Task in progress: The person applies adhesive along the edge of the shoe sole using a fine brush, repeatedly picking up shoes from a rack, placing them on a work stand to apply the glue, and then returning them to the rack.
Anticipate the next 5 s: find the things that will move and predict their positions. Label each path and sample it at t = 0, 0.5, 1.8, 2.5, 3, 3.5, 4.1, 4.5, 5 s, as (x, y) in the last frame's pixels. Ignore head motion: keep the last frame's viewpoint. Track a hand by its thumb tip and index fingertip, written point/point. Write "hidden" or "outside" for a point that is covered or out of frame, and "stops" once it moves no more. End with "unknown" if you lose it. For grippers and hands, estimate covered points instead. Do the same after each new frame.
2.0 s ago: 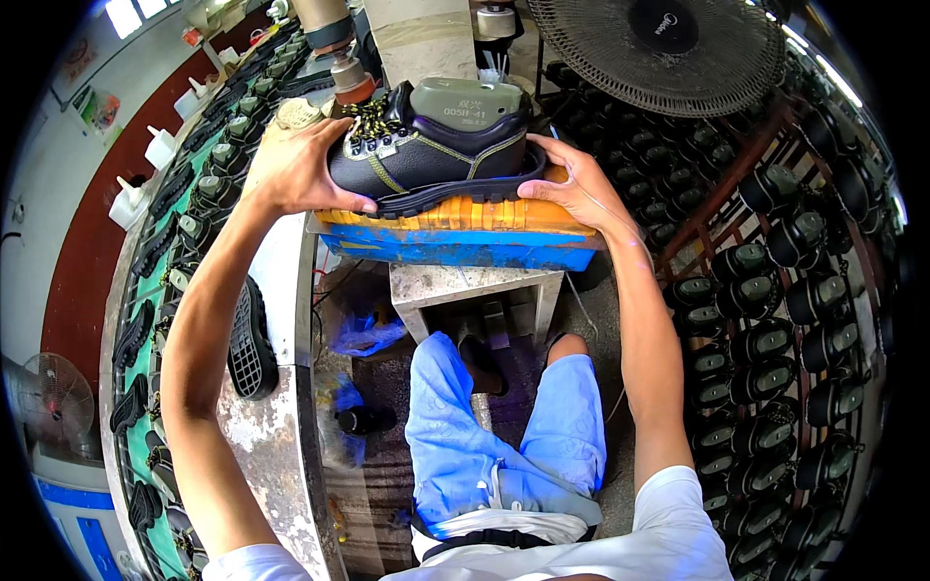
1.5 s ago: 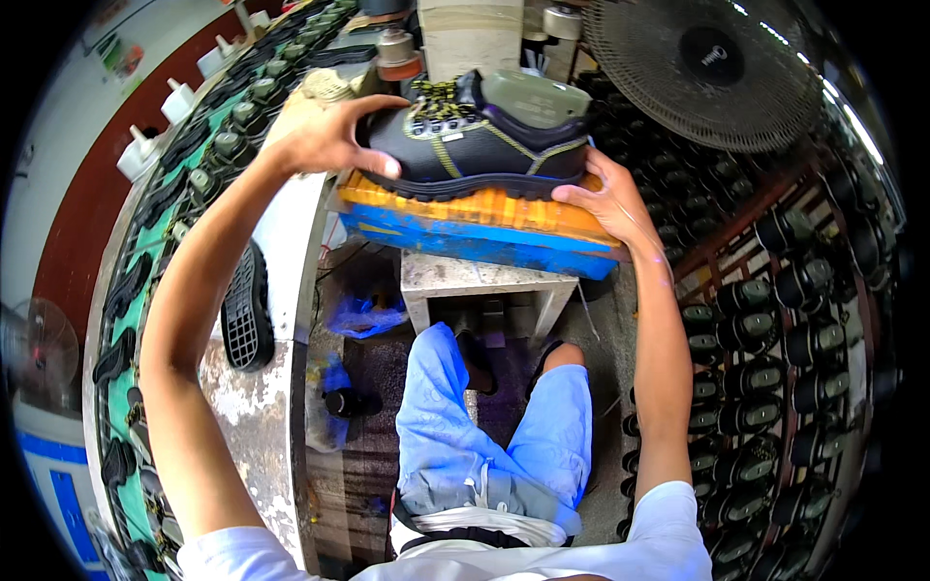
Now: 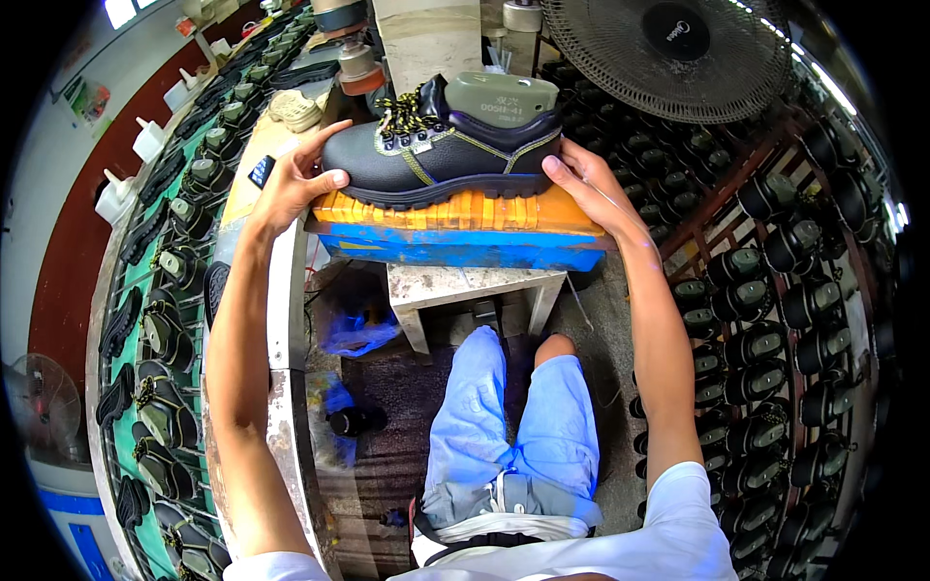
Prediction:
black safety shoe upper on a green last: (440, 148) (442, 148) (485, 154) stops
orange and blue rotating work stand: (458, 229) (458, 229) (479, 252) (455, 281) (445, 227) (489, 253) (454, 235) (467, 215) (481, 222)
fine pen-like applicator with a tube: hidden hidden (589, 312) (511, 303) (493, 210) (548, 251) (470, 226) (525, 202) (618, 217)
black rubber shoe sole: (443, 192) (445, 191) (472, 195) stops
left hand: (353, 180)/(350, 124) (352, 194)/(352, 125) (570, 340)/(583, 301) (444, 339)/(456, 328) (381, 247)/(313, 212) (426, 229)/(400, 197) (326, 263)/(330, 230) (314, 226)/(329, 209) (322, 186)/(334, 173)
right hand: (542, 160)/(536, 142) (539, 163)/(537, 148) (602, 326)/(579, 296) (535, 308)/(504, 296) (496, 214)/(475, 202) (559, 255)/(533, 235) (476, 238)/(453, 220) (530, 212)/(512, 190) (622, 221)/(607, 205)

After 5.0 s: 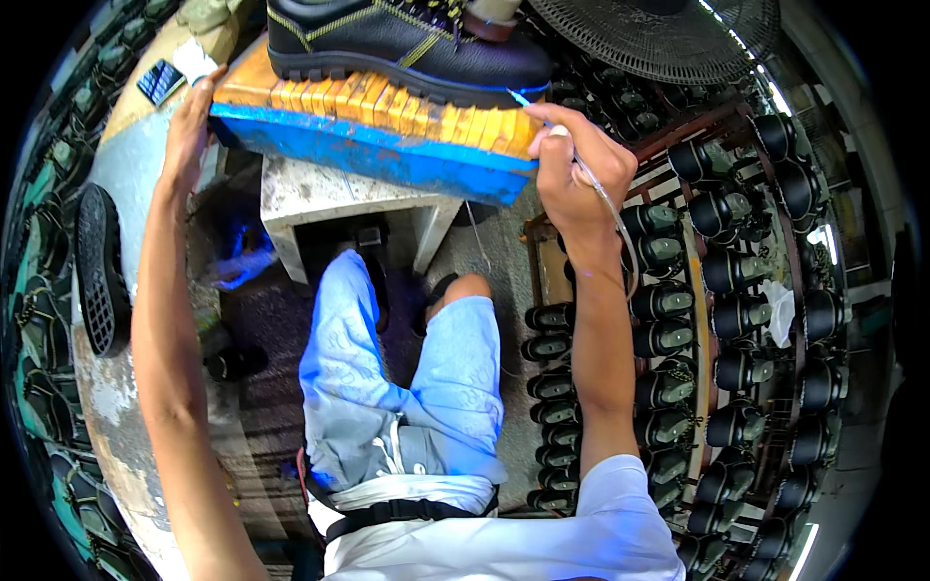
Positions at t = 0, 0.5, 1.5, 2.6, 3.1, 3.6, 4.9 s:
black safety shoe upper on a green last: (407, 36) (407, 36) (655, 91) hidden hidden hidden hidden
black safety shoe upper on a green last: hidden hidden (787, 134) (787, 134) (760, 127) (517, 365) (372, 31)
orange and blue rotating work stand: (378, 131) (341, 127) (354, 135) stops
fine pen-like applicator with a tube: (549, 125) (463, 142) hidden hidden hidden hidden hidden
black rubber shoe sole: (400, 78) (400, 78) (400, 78) (400, 78) (400, 78) hidden (366, 82)
left hand: (209, 80)/(226, 69) (209, 199)/(206, 175) (548, 82)/outside (805, 131)/(794, 102) (749, 166)/(724, 108) (513, 245)/(604, 207) (285, 85)/outside
right hand: (552, 130)/(538, 110) (454, 146)/(429, 118) (475, 102)/(480, 54) (712, 233)/(692, 207) (721, 192)/(704, 157) (561, 314)/(519, 284) (446, 93)/(468, 42)

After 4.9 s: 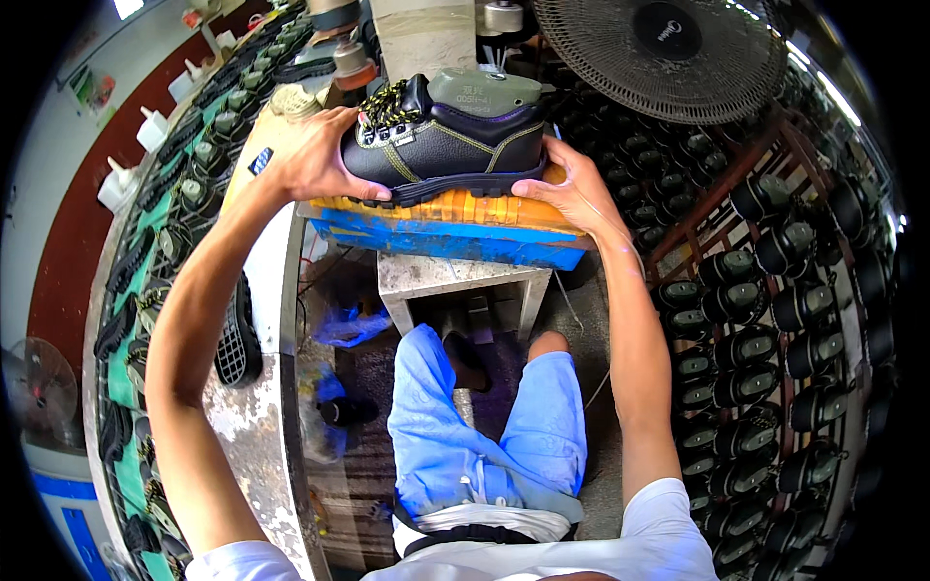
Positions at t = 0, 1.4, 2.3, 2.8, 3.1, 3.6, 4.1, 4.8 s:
black rubber shoe sole: (448, 186) (449, 186) (443, 185) (432, 185) (416, 187) (429, 189) (425, 185) (437, 185)
left hand: (382, 197)/(350, 115) (381, 205)/(341, 145) (389, 186)/(362, 132) (311, 103)/(331, 96) (329, 160)/(335, 115) (342, 180)/(349, 119) (338, 191)/(341, 120) (324, 155)/(331, 118)
right hand: (513, 190)/(525, 136) (524, 185)/(530, 142) (510, 190)/(519, 143) (517, 186)/(521, 143) (516, 187)/(520, 140) (523, 190)/(530, 143) (528, 157)/(520, 141) (520, 164)/(519, 143)

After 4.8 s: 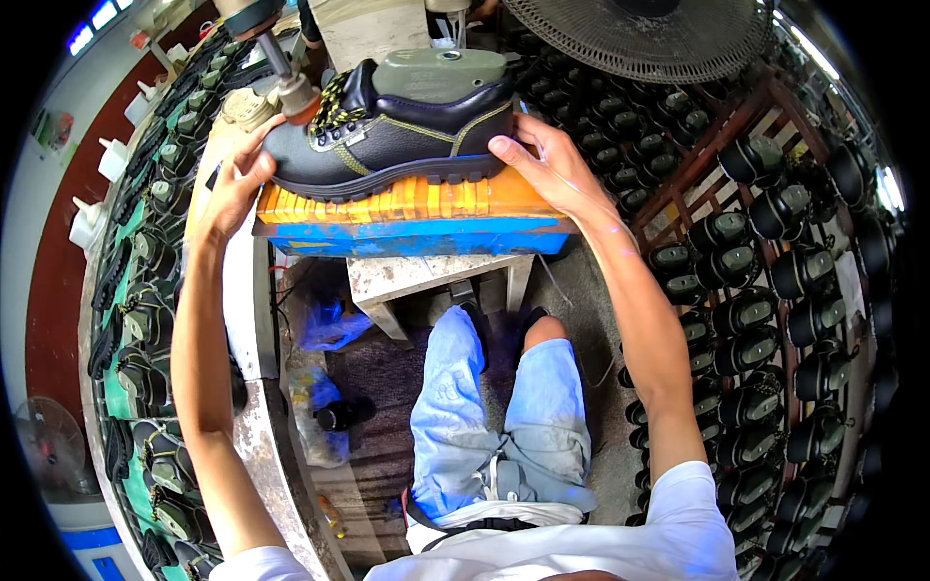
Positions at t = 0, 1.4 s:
left hand: (277, 158)/(284, 116) (269, 136)/(287, 122)
right hand: (490, 142)/(489, 119) (531, 47)/(498, 59)

